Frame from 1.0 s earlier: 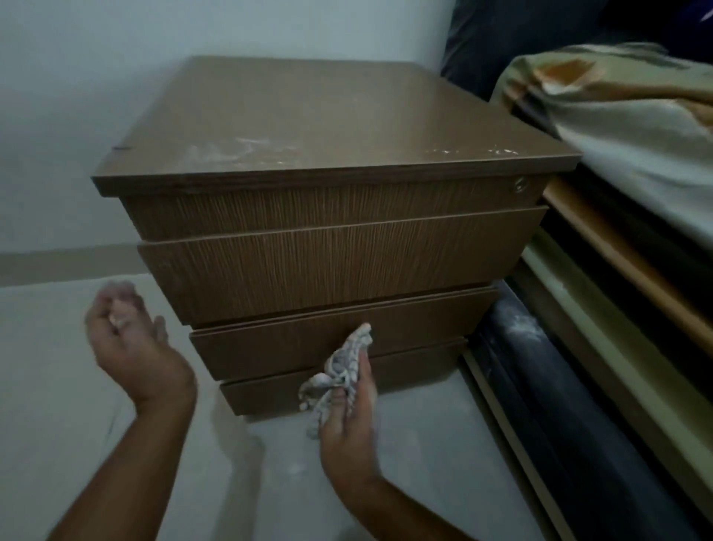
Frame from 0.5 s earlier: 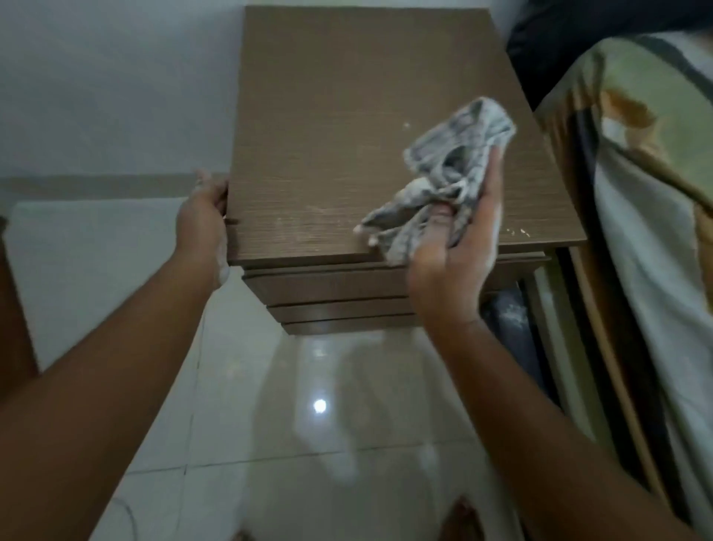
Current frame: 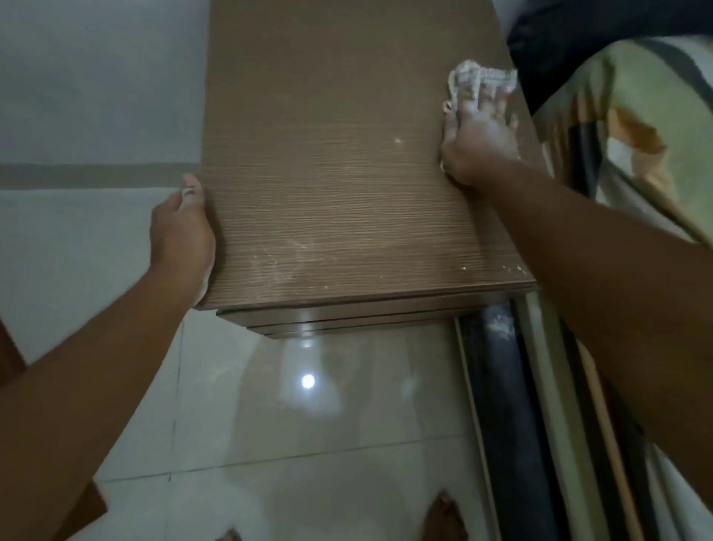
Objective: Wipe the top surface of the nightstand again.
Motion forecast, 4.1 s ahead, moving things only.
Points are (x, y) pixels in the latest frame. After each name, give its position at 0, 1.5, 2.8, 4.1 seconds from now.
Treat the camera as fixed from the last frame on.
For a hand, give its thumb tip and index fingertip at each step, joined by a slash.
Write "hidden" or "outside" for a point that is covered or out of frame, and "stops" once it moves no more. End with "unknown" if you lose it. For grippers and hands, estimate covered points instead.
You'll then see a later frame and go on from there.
white checkered cloth: (477, 89) (484, 206) (416, 247) (460, 31)
left hand: (187, 171)/(220, 194) (192, 211)/(207, 211) (187, 194)/(205, 183) (295, 129)/(282, 101)
right hand: (453, 113)/(470, 81) (507, 239)/(514, 178) (451, 260)/(438, 216) (462, 50)/(460, 26)

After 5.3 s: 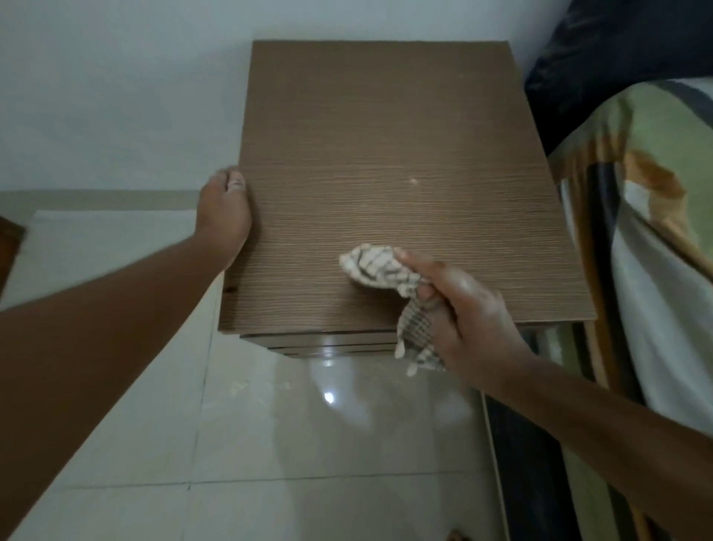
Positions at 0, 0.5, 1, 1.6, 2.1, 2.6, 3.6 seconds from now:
white checkered cloth: (396, 290) (514, 91) (336, 51) (246, 145) (230, 267) (306, 345) (498, 241)
left hand: (233, 175)/(245, 177) (233, 187)/(242, 165) (234, 189)/(240, 162) (230, 194)/(248, 190) (219, 299)/(240, 281) (279, 334)/(255, 287) (491, 268)/(522, 224)
right hand: (426, 285)/(403, 252) (516, 89)/(538, 69) (331, 77)/(327, 46) (261, 172)/(238, 148) (266, 313)/(226, 276) (339, 342)/(323, 323) (561, 289)/(560, 236)

